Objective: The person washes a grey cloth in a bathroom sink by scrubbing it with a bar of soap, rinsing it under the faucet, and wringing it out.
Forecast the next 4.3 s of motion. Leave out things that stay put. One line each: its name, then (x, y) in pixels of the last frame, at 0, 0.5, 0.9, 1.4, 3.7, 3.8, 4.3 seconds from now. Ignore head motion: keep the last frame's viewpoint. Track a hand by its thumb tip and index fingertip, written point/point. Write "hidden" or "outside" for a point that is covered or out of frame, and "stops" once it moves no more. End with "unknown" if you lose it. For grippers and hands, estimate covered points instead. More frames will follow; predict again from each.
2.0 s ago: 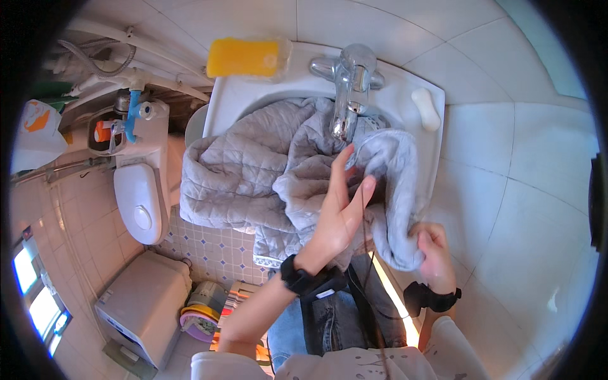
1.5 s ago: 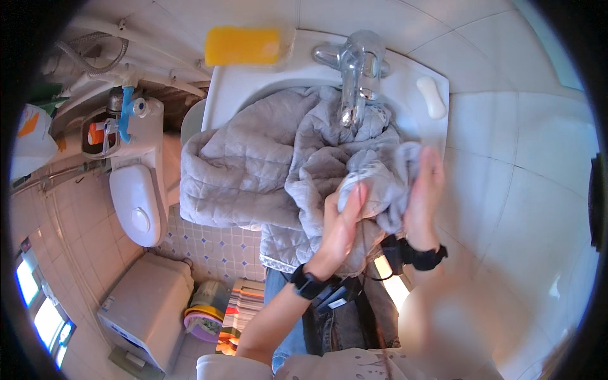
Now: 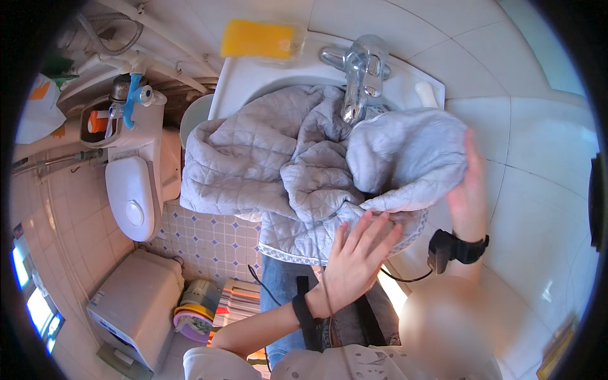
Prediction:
grey quilted cloth with lace trim: (313, 171) (295, 155) (306, 158) (299, 152) (298, 158) stops
left hand: (372, 254)/(388, 219) (367, 177)/(367, 154) (404, 190)/(391, 143) (339, 150)/(358, 141) (343, 179)/(340, 189) (340, 176)/(338, 184) (336, 167)/(340, 175)
right hand: (463, 136)/(451, 127) (409, 171)/(410, 172) (412, 178)/(398, 173) (354, 163)/(353, 179) (363, 167)/(355, 184) (362, 169)/(354, 186) (347, 164)/(344, 171)

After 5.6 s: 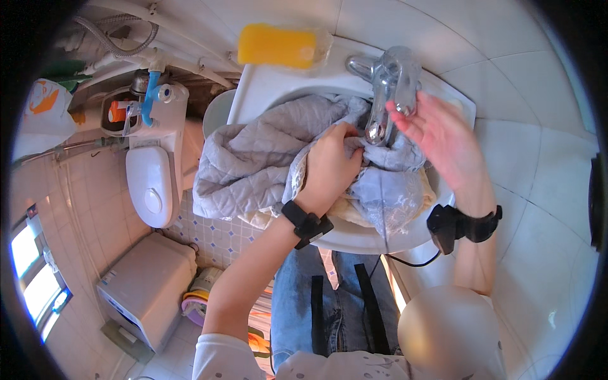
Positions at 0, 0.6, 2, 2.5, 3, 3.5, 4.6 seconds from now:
grey quilted cloth with lace trim: (299, 157) (295, 165) (308, 165) (297, 177) (302, 181) (299, 182) (270, 226)
left hand: (358, 150)/(353, 133) (342, 145)/(347, 132) (350, 193)/(365, 173) (352, 194)/(367, 175) (351, 194)/(366, 175) (356, 200)/(367, 186) (361, 202)/(366, 156)
right hand: (428, 96)/(409, 97) (392, 137)/(379, 131) (431, 131)/(429, 123) (415, 119)/(416, 87) (473, 175)/(474, 158) (496, 194)/(507, 178) (373, 177)/(380, 168)

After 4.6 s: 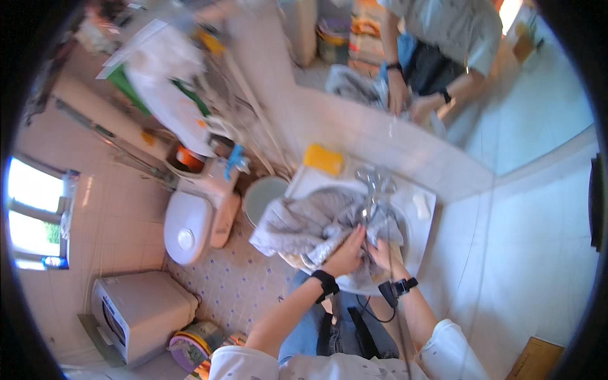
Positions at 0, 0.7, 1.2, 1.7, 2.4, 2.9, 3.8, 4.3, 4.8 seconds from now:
grey quilted cloth with lace trim: (323, 228) (251, 258) stops
small white wipe: hidden (174, 51) (174, 51) (174, 51) (174, 51) (177, 50) (264, 176) (326, 240) (316, 241)
left hand: (358, 257)/(363, 228) (274, 207)/(277, 198) (291, 158)/(291, 155) (312, 186)/(311, 180) (307, 193)/(309, 188) (140, 78)/(134, 61) (222, 173)/(216, 165) (291, 258)/(296, 247) (294, 268)/(312, 254)
right hand: (368, 246)/(373, 242) (387, 230)/(392, 226) (247, 190)/(255, 182) (217, 143)/(227, 142) (282, 116)/(292, 113) (339, 112)/(346, 111) (362, 118)/(364, 119) (369, 133)/(371, 132) (357, 133)/(357, 128)

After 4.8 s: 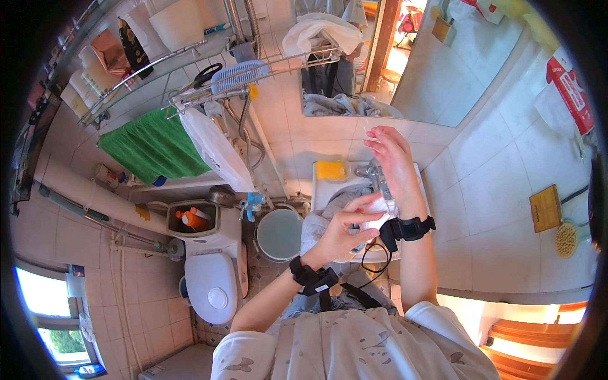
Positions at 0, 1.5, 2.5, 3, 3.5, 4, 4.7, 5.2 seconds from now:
grey quilted cloth with lace trim: (333, 217) (333, 217) (333, 217) (333, 217) (333, 217) (333, 217) (333, 217) (373, 214)
small white wipe: (377, 211) (344, 201) (298, 228) (300, 248) (316, 301) (316, 219) (256, 57) (256, 57)
left hand: (375, 233)/(385, 214) (337, 203)/(341, 191) (294, 158)/(291, 157) (287, 180)/(284, 182) (276, 238)/(271, 239) (234, 286)/(232, 286) (290, 237)/(288, 233) (371, 251)/(368, 236)
right hand: (379, 133)/(376, 131) (351, 201)/(345, 195) (303, 250)/(293, 227) (305, 270)/(306, 255) (322, 310)/(323, 304) (335, 227)/(334, 215) (363, 89)/(358, 67) (438, 259)/(442, 251)

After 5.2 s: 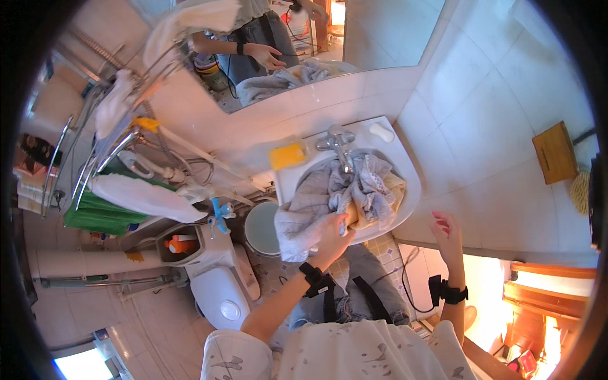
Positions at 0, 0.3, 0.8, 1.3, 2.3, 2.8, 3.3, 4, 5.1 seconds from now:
grey quilted cloth with lace trim: (334, 199) (333, 197) (335, 200) (332, 202) (337, 200) (357, 185) (344, 197) (340, 200) (330, 201)
left hand: (354, 233)/(346, 216) (358, 197)/(340, 186) (351, 200)/(350, 201) (343, 199)/(345, 199) (361, 219)/(337, 205) (351, 203)/(340, 190) (344, 223)/(348, 207) (382, 208)/(364, 189) (359, 200)/(356, 193)
right hand: (432, 226)/(435, 215) (398, 198)/(400, 186) (359, 193)/(357, 195) (354, 200)/(352, 201) (382, 182)/(377, 179) (421, 159)/(410, 138) (399, 189)/(405, 166) (378, 189)/(372, 183) (364, 181)/(356, 168)

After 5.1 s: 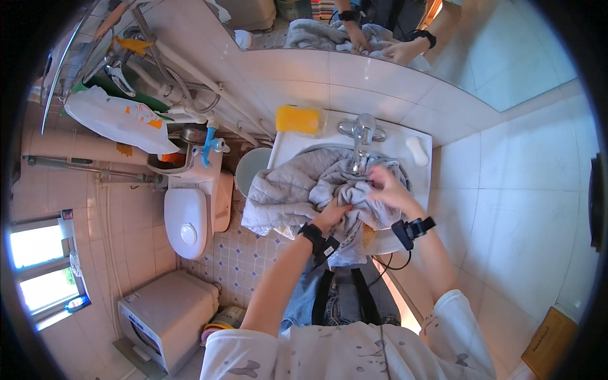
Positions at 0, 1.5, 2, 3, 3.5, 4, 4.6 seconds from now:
left hand: (354, 206)/(356, 196) (344, 181)/(348, 181) (352, 220)/(347, 210) (352, 200)/(351, 203) (345, 201)/(351, 203) (351, 199)/(352, 199) (352, 199)/(353, 203)
right hand: (369, 192)/(370, 172) (365, 143)/(371, 138) (373, 203)/(376, 205) (359, 189)/(363, 199) (346, 212)/(354, 221) (359, 186)/(366, 196) (355, 203)/(360, 211)

